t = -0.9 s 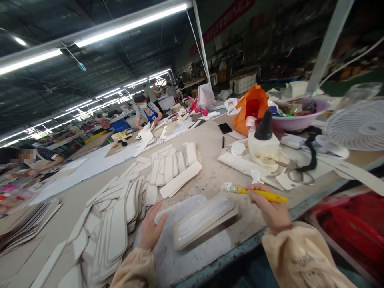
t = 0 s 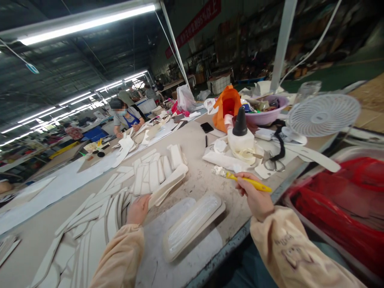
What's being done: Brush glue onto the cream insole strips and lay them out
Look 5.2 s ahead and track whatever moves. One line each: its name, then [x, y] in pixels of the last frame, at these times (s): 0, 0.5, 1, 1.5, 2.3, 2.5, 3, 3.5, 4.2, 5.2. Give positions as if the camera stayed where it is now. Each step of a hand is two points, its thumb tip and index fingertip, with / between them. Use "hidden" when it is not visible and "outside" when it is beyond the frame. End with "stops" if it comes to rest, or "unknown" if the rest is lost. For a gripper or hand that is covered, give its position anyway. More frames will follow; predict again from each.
yellow glue brush: [245, 181] [229, 188] [218, 193] [215, 193] [216, 193] [216, 193] [215, 195] [197, 212] [218, 196] [221, 189]
cream insole strip: [168, 185] [191, 214] [192, 220] [191, 222] [192, 222] [193, 222] [191, 223] [188, 226] [191, 224] [202, 234]
beige rounded backing piece: [194, 224] [194, 224] [194, 224] [194, 224] [194, 224] [194, 224] [194, 224] [194, 224] [194, 224] [204, 237]
left hand: [149, 198]/[152, 197] [166, 229]/[170, 232] [168, 234]/[172, 229] [169, 233]/[167, 230] [166, 258]/[169, 246] [165, 259]/[168, 246] [168, 246]/[164, 236] [169, 247]/[163, 234] [169, 246]/[164, 234] [196, 214]/[197, 206]
right hand: [239, 178]/[236, 177] [223, 190]/[227, 187] [208, 198]/[215, 194] [206, 197]/[211, 193] [207, 198]/[212, 194] [207, 198]/[212, 194] [206, 198]/[211, 195] [193, 226]/[194, 220] [212, 204]/[214, 198] [212, 194]/[216, 190]

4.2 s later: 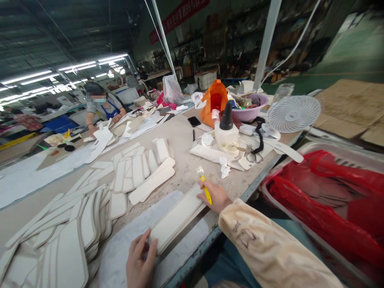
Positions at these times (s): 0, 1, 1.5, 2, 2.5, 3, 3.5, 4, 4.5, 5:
yellow glue brush: [205, 187] [208, 180] [224, 173] [223, 180] [224, 181] [223, 181] [222, 182] [220, 183] hidden hidden
cream insole strip: [178, 217] [191, 226] [204, 210] [206, 235] [211, 236] [215, 233] [218, 224] [215, 240] [211, 241] outside
beige rounded backing piece: [179, 219] [192, 227] [204, 211] [205, 236] [211, 237] [214, 235] [218, 225] [216, 241] [212, 240] outside
left hand: [155, 241]/[150, 230] [184, 207]/[185, 198] [204, 217]/[196, 199] [201, 222]/[203, 225] [207, 224]/[205, 233] [205, 223]/[210, 221] [225, 265]/[227, 255] [224, 280]/[225, 259] outside/[224, 263] outside
right hand: [200, 195]/[201, 189] [200, 186]/[203, 182] [210, 179]/[219, 174] [210, 191]/[219, 183] [212, 192]/[220, 184] [211, 187]/[219, 181] unknown

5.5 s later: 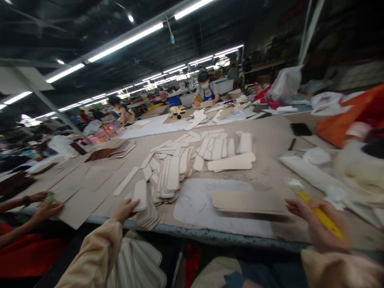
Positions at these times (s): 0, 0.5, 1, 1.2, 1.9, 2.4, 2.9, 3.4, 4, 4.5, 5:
yellow glue brush: hidden [290, 203] [252, 196] [237, 194] [294, 197] [252, 198] [300, 198] [241, 202] [270, 208] [260, 206] [265, 202]
cream insole strip: [140, 196] [149, 193] stops
beige rounded backing piece: [141, 198] [149, 194] stops
left hand: [142, 199]/[138, 198] [215, 215]/[210, 191] [222, 210]/[216, 188] [222, 210]/[215, 186] [222, 208]/[216, 186] [223, 210]/[217, 186] [223, 210]/[217, 186] [225, 214]/[217, 185] stops

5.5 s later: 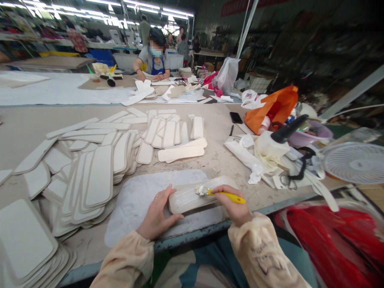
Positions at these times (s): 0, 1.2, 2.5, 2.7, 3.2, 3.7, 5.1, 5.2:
yellow glue brush: [221, 194] [255, 193] [278, 188] [279, 188] [286, 186] [262, 191] [239, 183] [241, 183]
cream insole strip: [182, 150] [182, 150] [192, 148] [191, 147] [192, 149] [221, 198] [204, 193] [205, 193]
left hand: [182, 215]/[173, 185] [179, 210]/[175, 188] [180, 158]/[180, 152] [179, 157]/[179, 154] [177, 146]/[176, 147] [204, 193]/[203, 193] [179, 196]/[175, 192] [179, 196]/[175, 191]
right hand: [213, 194]/[209, 195] [251, 189]/[246, 189] [273, 184]/[267, 181] [275, 184]/[268, 181] [285, 182]/[275, 176] [250, 189]/[256, 191] [232, 187]/[233, 185] [234, 187]/[233, 184]

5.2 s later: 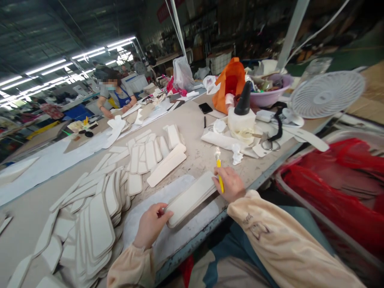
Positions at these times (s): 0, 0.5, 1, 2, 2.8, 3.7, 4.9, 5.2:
yellow glue brush: [219, 172] [210, 185] [224, 173] [237, 181] [236, 183] [232, 182] [233, 193] [227, 196]
cream insole strip: [191, 198] [190, 199] [185, 195] [194, 186] [191, 189] [187, 187] [187, 203] [184, 206]
beige rounded backing piece: [192, 200] [192, 200] [185, 197] [192, 186] [191, 189] [187, 187] [189, 200] [187, 204]
left hand: [171, 211]/[168, 208] [168, 211]/[167, 211] [160, 197]/[156, 195] [156, 169]/[153, 164] [157, 169]/[154, 167] [157, 172]/[154, 166] [182, 200]/[181, 189] [185, 211]/[181, 198]
right hand: [214, 179]/[213, 177] [204, 195]/[205, 191] [216, 183]/[221, 176] [226, 190]/[232, 184] [225, 191]/[232, 185] [222, 192]/[230, 185] [220, 200]/[229, 191] [216, 206]/[223, 195]

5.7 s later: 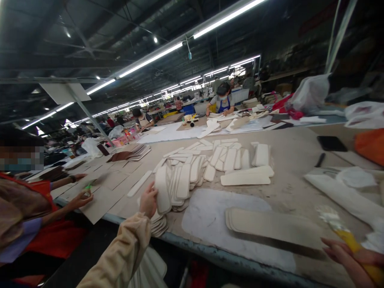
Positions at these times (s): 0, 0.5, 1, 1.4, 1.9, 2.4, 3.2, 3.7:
yellow glue brush: [352, 260] [368, 259] outside outside outside outside [290, 227] [288, 219]
cream insole strip: [162, 189] [159, 199] stops
beige rounded backing piece: [163, 190] [158, 200] stops
left hand: [160, 190]/[158, 182] [177, 199]/[174, 190] [265, 245]/[273, 245] [309, 261]/[323, 266] [291, 247]/[294, 243] [240, 231]/[234, 203] [241, 230]/[236, 205] [241, 230]/[235, 201]

